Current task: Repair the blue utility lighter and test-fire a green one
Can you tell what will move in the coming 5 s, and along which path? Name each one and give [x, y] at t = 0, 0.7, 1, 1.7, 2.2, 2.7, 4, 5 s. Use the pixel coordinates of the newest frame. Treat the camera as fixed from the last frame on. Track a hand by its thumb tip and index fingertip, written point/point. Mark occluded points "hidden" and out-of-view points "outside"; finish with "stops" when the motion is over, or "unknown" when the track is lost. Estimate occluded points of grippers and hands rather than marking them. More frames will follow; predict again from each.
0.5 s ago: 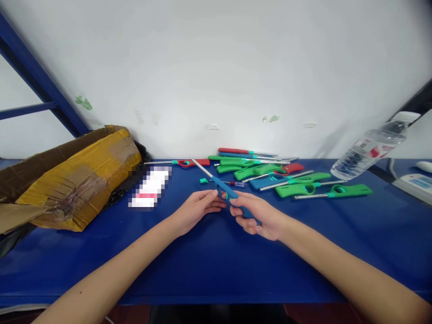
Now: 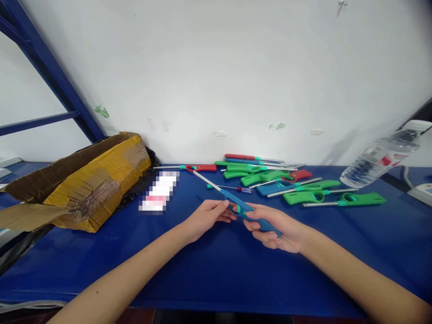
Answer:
blue utility lighter: [240, 206] [242, 207] [241, 206] [242, 207] [242, 207] [240, 207] [237, 211] [231, 199]
left hand: [233, 201]/[239, 211] [233, 200]/[240, 212] [231, 198]/[238, 209] [232, 200]/[239, 213] [232, 200]/[237, 207] [231, 200]/[235, 208] [227, 199]/[232, 199] [224, 194]/[227, 184]
right hand: [245, 215]/[243, 214] [243, 215]/[243, 216] [242, 215]/[241, 213] [243, 215]/[241, 216] [242, 215]/[240, 213] [241, 213]/[236, 212] [239, 223]/[226, 212] [242, 212]/[231, 213]

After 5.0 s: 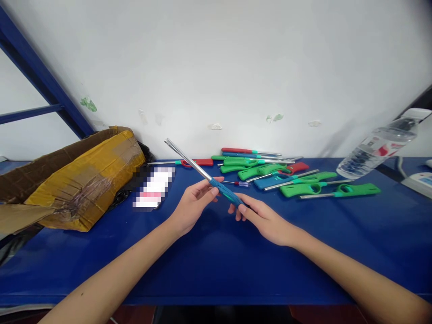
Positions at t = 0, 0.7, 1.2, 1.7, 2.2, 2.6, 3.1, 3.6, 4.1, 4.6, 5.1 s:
blue utility lighter: [227, 193] [223, 197] [221, 203] [222, 203] [223, 202] [224, 200] [231, 188] [226, 191] [225, 192] [225, 196] [225, 200]
left hand: [220, 189]/[223, 179] [222, 200]/[223, 193] [223, 207]/[225, 201] [223, 208]/[226, 201] [223, 208]/[228, 200] [223, 203]/[225, 196] [218, 188]/[215, 202] [216, 194]/[220, 184] [212, 193]/[219, 188] [215, 197]/[228, 191] [222, 208]/[229, 195]
right hand: [238, 207]/[227, 207] [238, 210]/[224, 204] [237, 214]/[226, 214] [238, 214]/[224, 209] [238, 214]/[227, 211] [238, 211]/[227, 199] [246, 196]/[240, 185] [243, 200]/[240, 191] [240, 206]/[237, 199] [238, 210]/[234, 203] [240, 212]/[235, 201]

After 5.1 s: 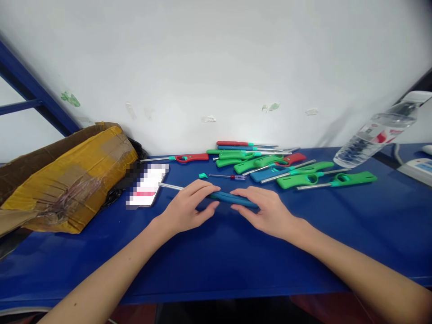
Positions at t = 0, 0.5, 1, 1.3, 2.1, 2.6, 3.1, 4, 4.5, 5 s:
blue utility lighter: [219, 195] [220, 200] [220, 198] [223, 201] [223, 203] [223, 198] [228, 195] [230, 183] [231, 187] [227, 197]
left hand: [215, 204]/[222, 190] [220, 204]/[225, 197] [223, 204]/[228, 199] [226, 210]/[230, 198] [227, 212]/[227, 198] [226, 210]/[224, 192] [211, 198]/[213, 191] [211, 189]/[212, 184] [224, 198]/[225, 188] [226, 194]/[232, 193]
right hand: [234, 207]/[229, 196] [235, 206]/[231, 195] [233, 206]/[233, 196] [238, 201]/[235, 193] [237, 209]/[232, 199] [238, 200]/[236, 192] [245, 194]/[241, 186] [236, 199]/[229, 184] [235, 202]/[228, 192] [230, 209]/[226, 208]

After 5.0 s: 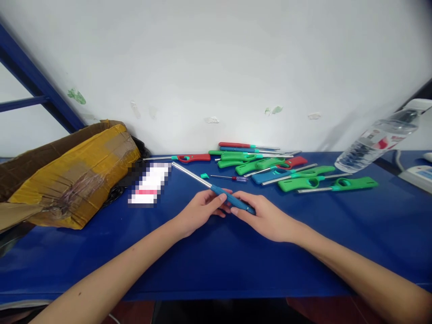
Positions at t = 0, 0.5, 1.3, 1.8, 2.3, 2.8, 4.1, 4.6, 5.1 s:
blue utility lighter: [229, 198] [229, 201] [228, 201] [230, 201] [230, 201] [231, 202] [224, 189] [212, 181] [187, 154]
left hand: [229, 194]/[234, 194] [229, 194]/[234, 206] [223, 187]/[225, 202] [224, 188]/[229, 201] [224, 188]/[228, 201] [225, 189]/[233, 204] [215, 178]/[218, 193] [205, 171]/[208, 182] [200, 173]/[207, 180]
right hand: [232, 210]/[228, 209] [228, 207]/[234, 212] [232, 210]/[227, 208] [234, 204]/[236, 212] [232, 206]/[233, 211] [230, 207]/[234, 214] [235, 193]/[235, 186] [232, 195]/[232, 181] [205, 159]/[204, 148]

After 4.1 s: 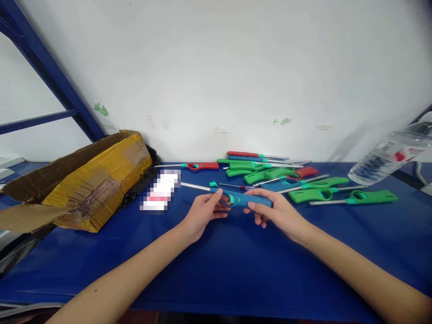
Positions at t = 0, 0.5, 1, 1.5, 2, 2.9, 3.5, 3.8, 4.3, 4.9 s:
blue utility lighter: [235, 198] [223, 189] [198, 162] [197, 168] [198, 166] [200, 173] stops
left hand: [226, 187]/[228, 201] [216, 179]/[218, 190] [210, 181]/[217, 188] [218, 187]/[222, 196] [220, 191]/[223, 199] [195, 179]/[185, 166] [178, 186]/[158, 172] [178, 184]/[159, 175] [215, 201]/[209, 181] [221, 207]/[218, 190]
right hand: [246, 202]/[245, 195] [243, 204]/[242, 190] [215, 167]/[214, 157] [210, 174]/[209, 165] [208, 173]/[209, 161] [242, 196]/[237, 192] [209, 185]/[209, 175] [197, 183]/[200, 174] [223, 182]/[218, 174] [273, 174]/[268, 171]

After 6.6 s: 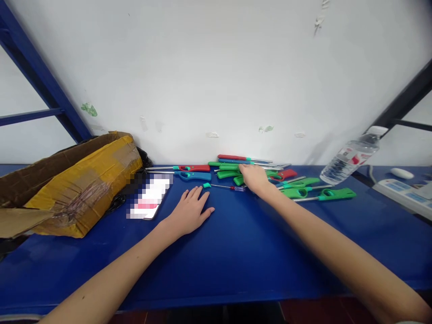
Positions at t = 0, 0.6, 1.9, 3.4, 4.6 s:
green utility lighter: [237, 167] [219, 196] [233, 210] [236, 213] [235, 213]
left hand: [213, 209]/[209, 193] [224, 200]/[225, 206] [212, 186]/[214, 192] [220, 192]/[225, 199] [219, 191]/[226, 200]
right hand: [247, 172]/[240, 171] [235, 199]/[222, 194] [235, 201]/[226, 211] [235, 216]/[235, 221] [236, 220]/[232, 221]

